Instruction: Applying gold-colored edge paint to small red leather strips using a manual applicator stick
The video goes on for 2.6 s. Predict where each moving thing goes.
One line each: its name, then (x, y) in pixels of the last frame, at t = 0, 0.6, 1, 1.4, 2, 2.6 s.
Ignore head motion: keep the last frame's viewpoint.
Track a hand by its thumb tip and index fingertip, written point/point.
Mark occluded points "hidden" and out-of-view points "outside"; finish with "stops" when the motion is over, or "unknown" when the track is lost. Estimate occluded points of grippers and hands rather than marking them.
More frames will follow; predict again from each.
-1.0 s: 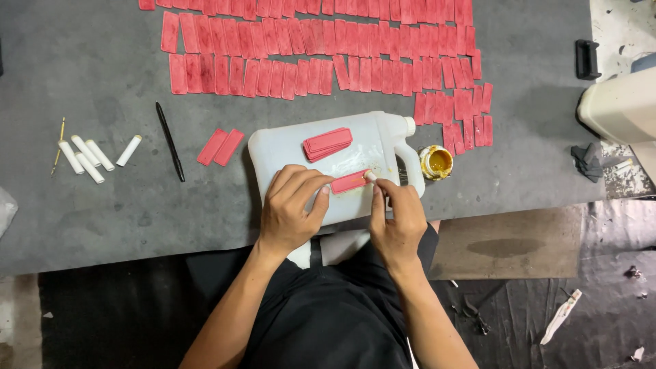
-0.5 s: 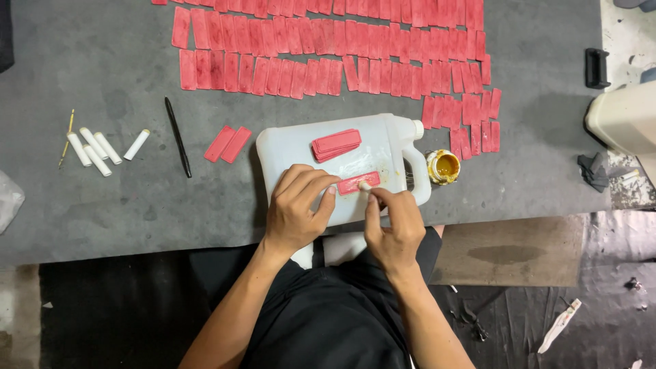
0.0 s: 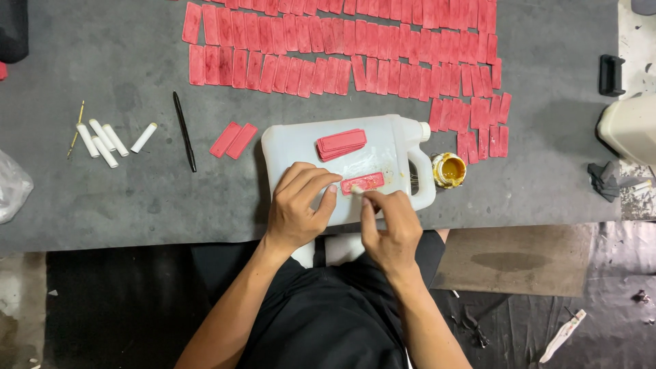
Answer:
white applicator stick: (361, 193) (364, 185) (350, 194) (379, 190) (367, 184) (378, 189)
right hand: (364, 194)/(361, 193) (367, 190)/(362, 188) (360, 196)/(356, 195) (380, 197)/(376, 196) (378, 189)/(375, 187) (386, 197)/(383, 193)

